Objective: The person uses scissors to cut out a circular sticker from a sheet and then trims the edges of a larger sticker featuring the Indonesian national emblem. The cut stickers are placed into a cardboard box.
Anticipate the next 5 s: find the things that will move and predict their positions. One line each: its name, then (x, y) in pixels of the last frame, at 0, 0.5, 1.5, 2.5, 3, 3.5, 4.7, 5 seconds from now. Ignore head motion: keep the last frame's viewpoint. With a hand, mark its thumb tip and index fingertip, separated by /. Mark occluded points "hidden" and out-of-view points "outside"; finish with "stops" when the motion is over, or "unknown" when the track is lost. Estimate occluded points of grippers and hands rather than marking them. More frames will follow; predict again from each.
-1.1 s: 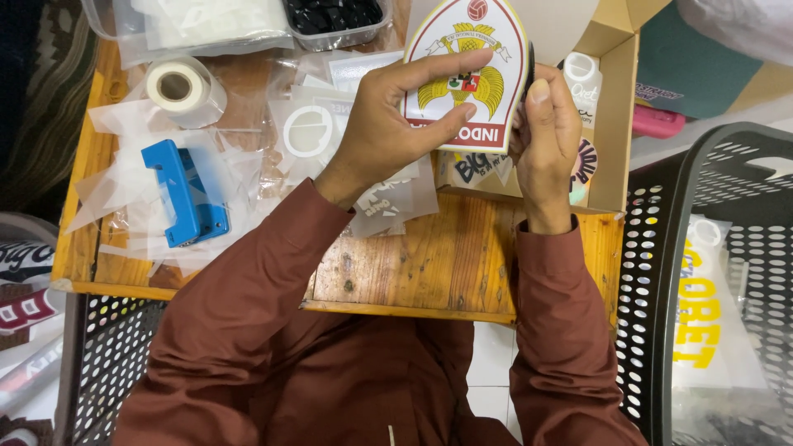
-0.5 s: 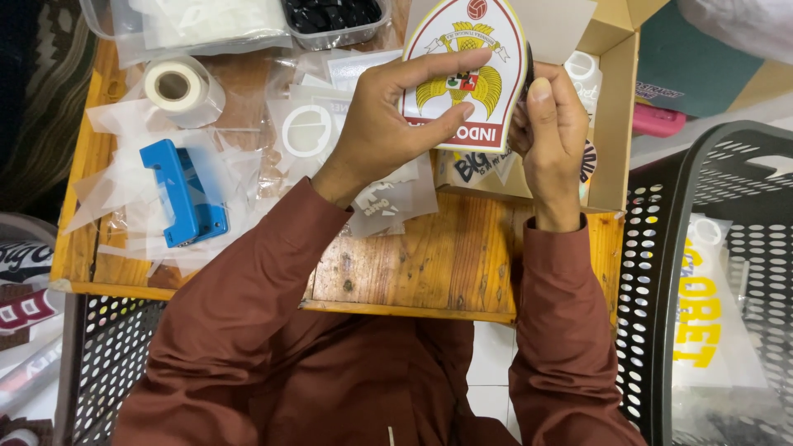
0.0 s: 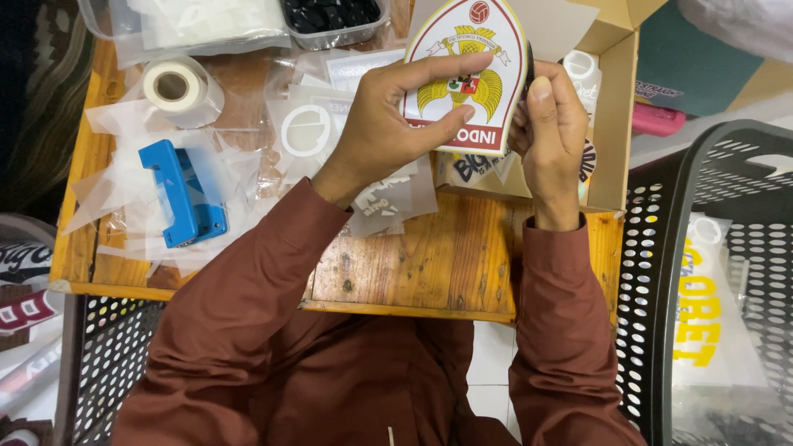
Indonesia emblem sticker on translucent backing: (467, 81) (468, 84) (471, 90) (458, 96) (458, 101) (460, 107) stops
small dark scissors: (527, 82) (529, 84) (531, 87) (517, 94) (515, 95) stops
left hand: (472, 111)/(486, 59) (472, 114)/(489, 64) (472, 119)/(493, 73) (463, 103)/(482, 46) (466, 108)/(483, 44) (469, 115)/(487, 84) stops
right hand: (537, 86)/(511, 81) (540, 87)/(514, 81) (541, 85)/(516, 84) (527, 92)/(503, 93) (529, 93)/(503, 95) (528, 93)/(502, 94) (528, 95)/(507, 105) (529, 97)/(507, 104)

